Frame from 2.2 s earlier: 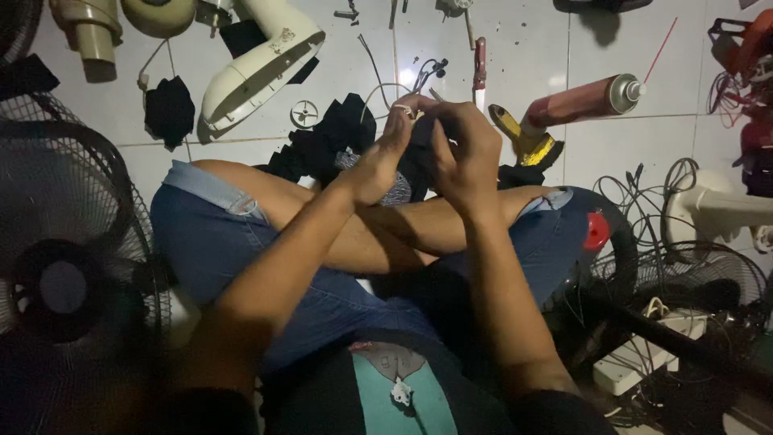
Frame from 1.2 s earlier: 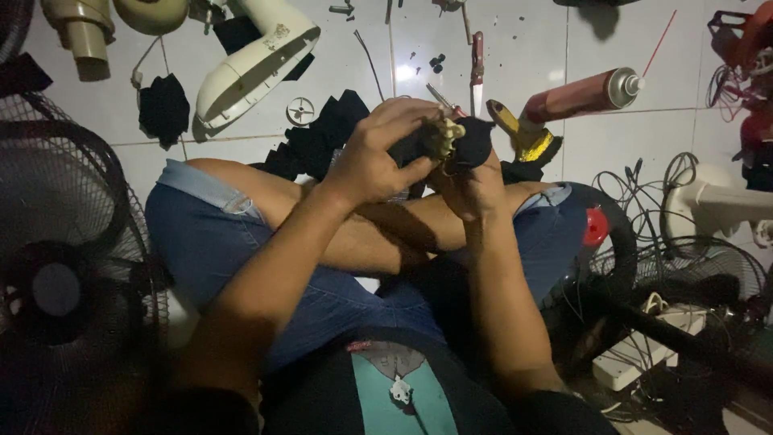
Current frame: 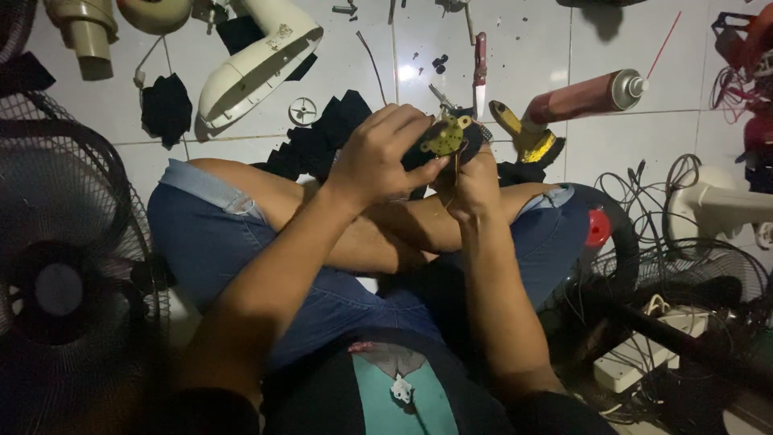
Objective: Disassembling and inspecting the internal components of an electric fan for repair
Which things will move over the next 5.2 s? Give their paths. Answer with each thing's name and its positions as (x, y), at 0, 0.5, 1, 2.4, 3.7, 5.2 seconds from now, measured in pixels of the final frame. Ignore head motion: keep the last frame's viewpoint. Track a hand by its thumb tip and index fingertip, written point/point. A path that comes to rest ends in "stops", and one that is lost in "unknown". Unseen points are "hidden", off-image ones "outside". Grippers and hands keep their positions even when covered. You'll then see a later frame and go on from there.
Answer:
cream fan switch with wires: (447, 135) (443, 128) (444, 126) (450, 125) (436, 116) (432, 120)
black wiping cloth: (471, 139) (472, 130) (475, 136) (478, 137) (442, 145) (487, 156)
left hand: (449, 162)/(433, 128) (451, 160)/(439, 98) (450, 157)/(447, 107) (451, 148)/(447, 104) (424, 113)/(446, 123) (411, 93)/(437, 130)
right hand: (448, 143)/(442, 146) (443, 146)/(444, 145) (436, 146)/(446, 144) (442, 138)/(444, 144) (459, 126)/(462, 119) (467, 140)/(478, 139)

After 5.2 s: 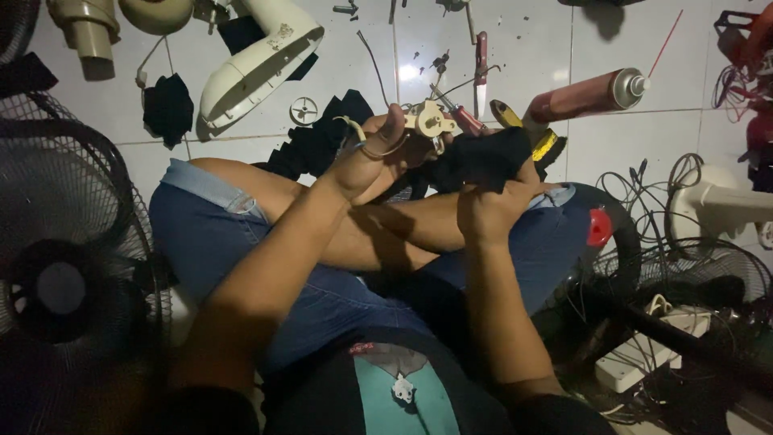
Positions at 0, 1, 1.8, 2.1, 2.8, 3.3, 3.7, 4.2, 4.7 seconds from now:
cream fan switch with wires: (430, 121) (438, 129) (442, 126) (436, 128) (434, 124) (421, 131) (425, 133) (425, 137) (434, 131)
black wiping cloth: (486, 157) (485, 150) (499, 154) (456, 160) (433, 149) (509, 151) (493, 148) (461, 127) (465, 124)
left hand: (409, 94)/(435, 132) (421, 114)/(443, 117) (425, 131)/(443, 123) (430, 141)/(445, 129) (424, 138)/(441, 139) (382, 136)/(438, 128) (387, 137)/(442, 125) (418, 138)/(439, 144) (448, 156)/(444, 112)
right hand: (465, 141)/(476, 140) (468, 132)/(469, 138) (498, 144)/(499, 143) (457, 144)/(468, 134) (449, 142)/(451, 131) (527, 154)/(530, 136) (505, 145)/(520, 137) (459, 148)/(448, 119) (458, 146)/(458, 133)

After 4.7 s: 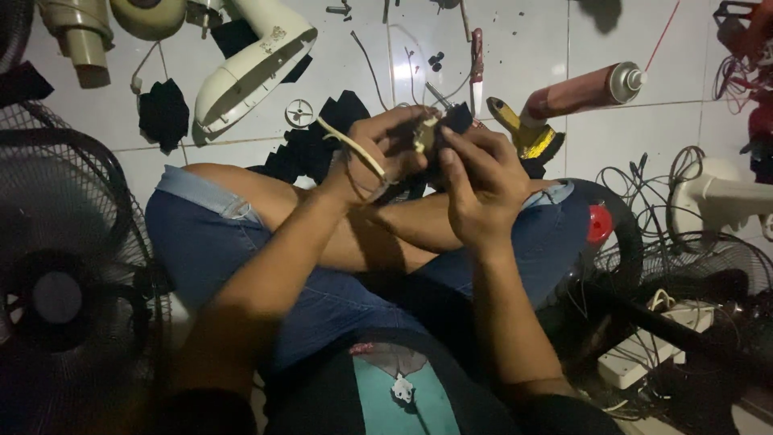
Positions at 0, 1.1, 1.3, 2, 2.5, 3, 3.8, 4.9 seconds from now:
cream fan switch with wires: (425, 133) (467, 43) (453, 19) (426, 38) (420, 35) stops
black wiping cloth: (457, 124) (423, 143) (423, 143) (423, 143) (423, 143) (423, 143) (423, 143) (423, 173)
round white knob: (300, 114) (300, 114) (300, 114) (300, 114) (300, 114) (300, 114) (300, 114) (390, 129)
loose black wire: (371, 69) (371, 69) (371, 69) (371, 69) (354, 25) (370, 54) (380, 65) (380, 65)
left hand: (440, 157)/(436, 112) (423, 129)/(428, 120) (408, 139)/(407, 113) (355, 107)/(363, 79) (375, 47)/(377, 32) (362, 45)/(368, 43) (428, 106)/(442, 125) (380, 124)/(398, 122)
right hand: (450, 147)/(449, 134) (473, 38)/(475, 41) (461, 18)/(454, 19) (427, 33)/(423, 35) (380, 64)/(366, 23) outside (461, 62)/(476, 34) (448, 142)/(442, 130)

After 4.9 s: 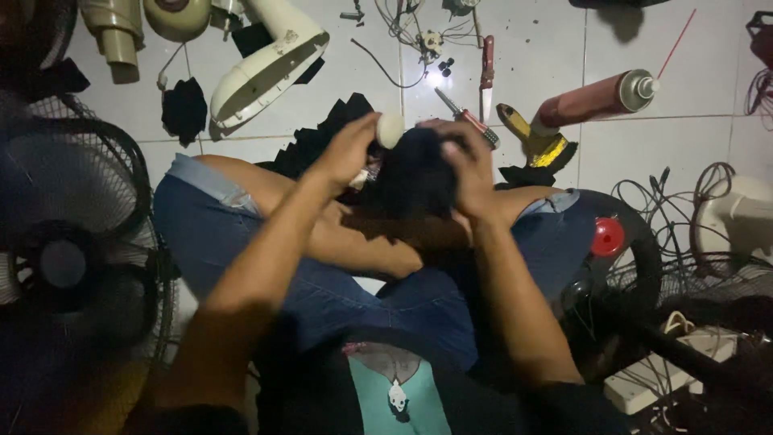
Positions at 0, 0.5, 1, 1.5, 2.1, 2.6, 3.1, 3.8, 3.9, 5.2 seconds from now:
black wiping cloth: (417, 173) (429, 138) (424, 136) (448, 127) (426, 120) (409, 165) (430, 158) (430, 179) stops
round white knob: (389, 129) (420, 149) (421, 143) (422, 136) (401, 129) (405, 121) (355, 127) hidden hidden hidden
dark base plate with stickers: (361, 179) (361, 179) (361, 179) (361, 179) (361, 179) (361, 179) (361, 179) (377, 138) (375, 140) (366, 139)
left hand: (380, 124)/(398, 124) (413, 141)/(426, 140) (417, 141)/(424, 152) (411, 125)/(425, 144) (395, 124)/(406, 111) (403, 122)/(394, 124) (351, 130)/(345, 123) (338, 93)/(403, 96) (335, 93)/(403, 97) (298, 110)/(395, 99)
right hand: (441, 143)/(436, 132) (441, 123)/(437, 93) (438, 122)/(407, 111) (467, 98)/(457, 80) (413, 139)/(407, 104) (414, 128)/(414, 124) (396, 183)/(394, 159) (404, 155)/(399, 156) (404, 159)/(400, 162) (335, 218)/(356, 146)

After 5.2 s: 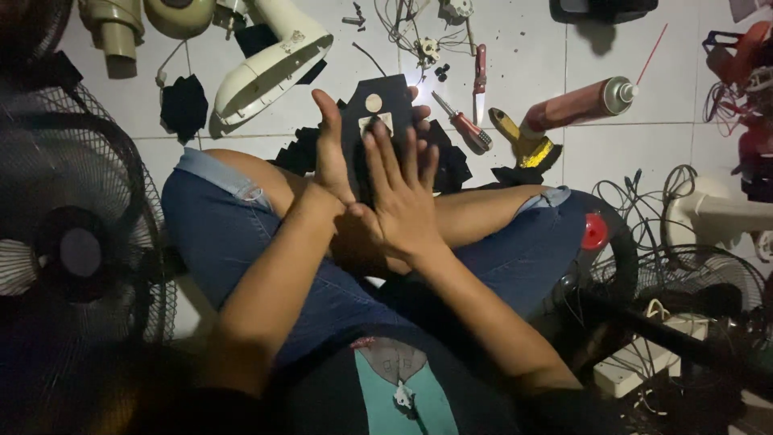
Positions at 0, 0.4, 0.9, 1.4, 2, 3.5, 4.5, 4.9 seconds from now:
black wiping cloth: (447, 160) (447, 160) (447, 160) (447, 160) (447, 160) (456, 160) (443, 148) (476, 133)
dark base plate with stickers: (378, 130) (387, 126) (396, 130) (392, 149) (380, 134) (421, 127) stops
white fan stand housing: (277, 60) (277, 60) (277, 60) (277, 60) (277, 60) (285, 37) (311, 18) (329, 21)
left hand: (321, 97)/(414, 89) (329, 88)/(417, 92) (331, 96)/(419, 102) (337, 99)/(427, 93) (310, 93)/(409, 79) (291, 23)/(265, 26) (331, 5)/outside outside
right hand: (349, 206)/(371, 136) (342, 199)/(371, 126) (343, 202)/(369, 129) (393, 158)/(427, 88) (448, 171)/(443, 148) (460, 145)/(469, 148) (451, 129)/(448, 134) (480, 137)/(476, 116)

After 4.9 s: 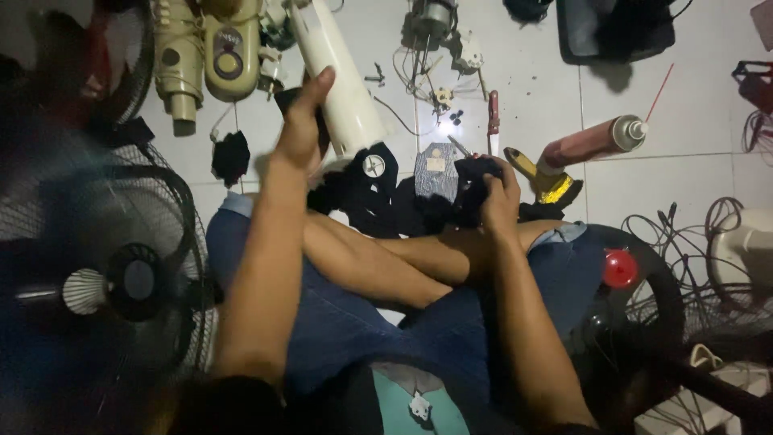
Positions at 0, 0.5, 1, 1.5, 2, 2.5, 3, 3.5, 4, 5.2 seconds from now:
black wiping cloth: (476, 179) (444, 187) (358, 178) (374, 155) (326, 201) (308, 177) (325, 226) (265, 216) (269, 215) (224, 229)
white fan stand housing: (342, 94) (400, 149) (403, 151) (398, 164) (388, 153) (383, 142) (393, 159) (369, 163) (392, 178) (413, 222)
left hand: (326, 78)/(343, 69) (367, 126)/(390, 117) (409, 164)/(416, 141) (411, 170)/(409, 130) (377, 139)/(387, 116) (357, 137)/(369, 110) (348, 127)/(373, 115) (362, 145)/(381, 128) (365, 173)/(396, 173) (377, 182)/(403, 150)
right hand: (489, 180)/(484, 161) (502, 196)/(516, 168) (407, 182)/(443, 141) (420, 152)/(443, 123) (394, 195)/(426, 148) (376, 168)/(406, 128) (388, 186)/(413, 153) (363, 216)/(407, 152) (376, 191)/(394, 156) (391, 143)/(394, 103)

